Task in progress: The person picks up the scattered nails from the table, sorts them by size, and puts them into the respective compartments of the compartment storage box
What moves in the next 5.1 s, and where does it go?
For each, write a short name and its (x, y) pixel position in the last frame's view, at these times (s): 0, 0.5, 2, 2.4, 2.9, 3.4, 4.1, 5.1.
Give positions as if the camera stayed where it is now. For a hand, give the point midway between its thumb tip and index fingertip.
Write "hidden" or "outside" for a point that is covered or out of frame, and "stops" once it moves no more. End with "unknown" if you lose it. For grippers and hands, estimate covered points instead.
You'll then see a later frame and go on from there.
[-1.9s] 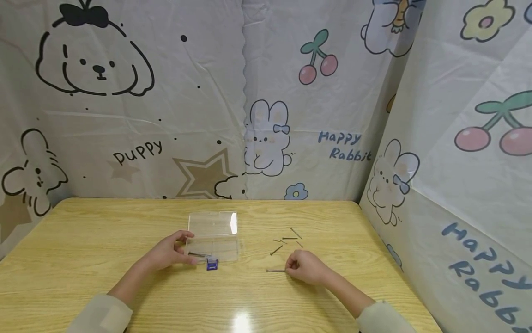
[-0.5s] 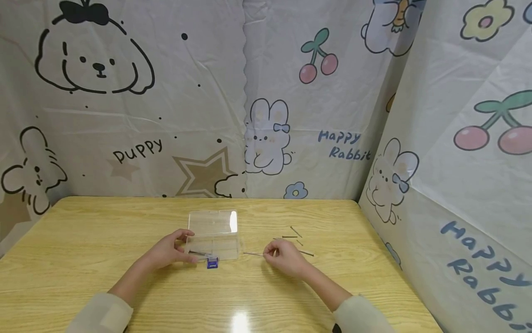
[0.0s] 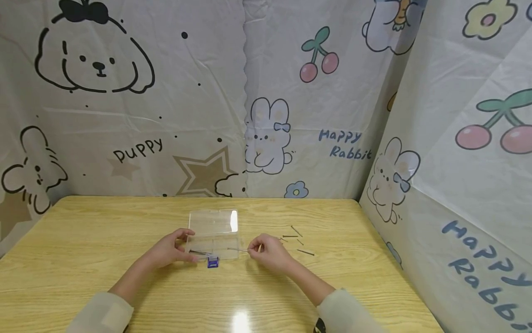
long metal nail: (238, 250) (221, 248) (200, 251) (200, 251) (200, 252) hidden hidden hidden
right hand: (249, 248) (234, 247) (212, 249) (212, 249) (211, 247) (220, 241) (248, 238) (292, 244)

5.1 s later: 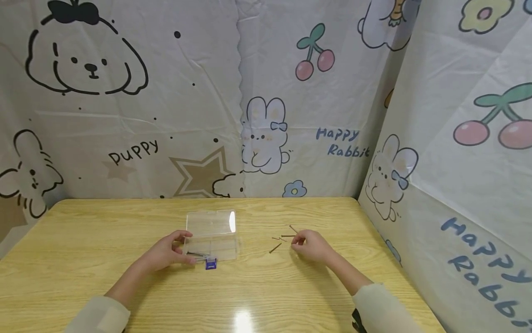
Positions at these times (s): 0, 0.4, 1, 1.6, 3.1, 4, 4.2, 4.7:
medium metal nail: (305, 251) (305, 251) (304, 251) (298, 248) (270, 245) (249, 246) (244, 246) (231, 249)
right hand: (291, 243) (304, 248) (307, 251) (301, 247) (276, 244) (257, 244) (252, 244) (239, 247)

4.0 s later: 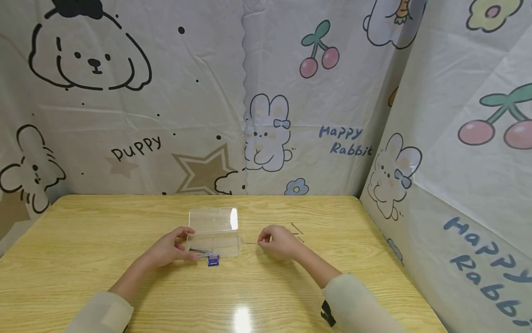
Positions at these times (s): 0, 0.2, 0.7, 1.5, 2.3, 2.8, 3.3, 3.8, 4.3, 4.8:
medium metal nail: (252, 243) (246, 243) (233, 247) (224, 247) (227, 251) stops
right hand: (259, 242) (255, 242) (242, 245) (233, 246) (242, 241) (264, 237) (281, 236) stops

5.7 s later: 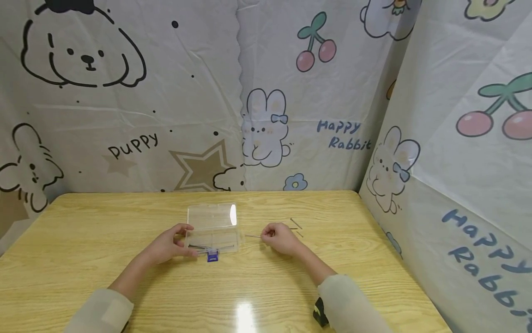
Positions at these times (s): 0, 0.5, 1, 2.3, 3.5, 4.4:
medium metal nail: (254, 236) (244, 236) (232, 237) (224, 243) hidden hidden
right hand: (262, 235) (253, 236) (242, 237) (235, 238) (285, 223) (300, 226)

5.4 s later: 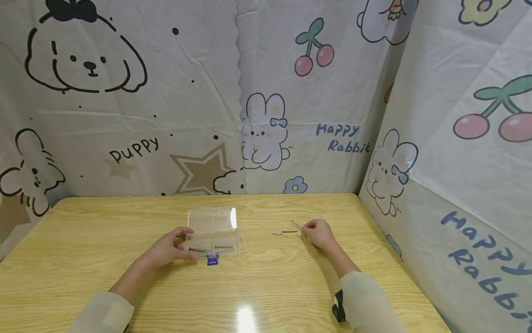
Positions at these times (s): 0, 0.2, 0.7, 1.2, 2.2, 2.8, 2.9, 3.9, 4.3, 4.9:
medium metal nail: (297, 226) (295, 223) (290, 223) (279, 226) (261, 231) (251, 232) (249, 233) (227, 244) (223, 246) (222, 247)
right hand: (302, 227) (301, 226) (295, 226) (286, 228) (269, 232) (259, 233) (257, 234) (237, 243) (233, 245) (233, 245)

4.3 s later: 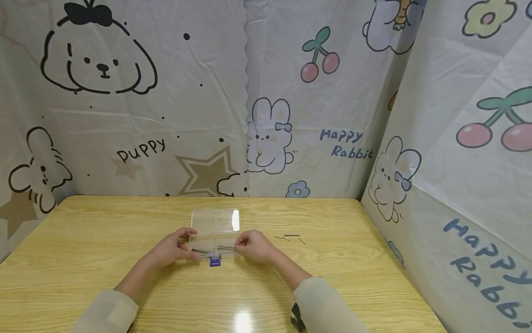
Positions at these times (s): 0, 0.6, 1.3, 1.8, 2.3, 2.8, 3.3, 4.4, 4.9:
medium metal nail: (292, 235) (292, 235) (292, 235) (292, 235) (292, 235) (292, 235) (291, 235) (288, 231) (280, 232)
right hand: (236, 246) (236, 246) (245, 237) (269, 230) (290, 228) (297, 230) (295, 232) (292, 232) (285, 232)

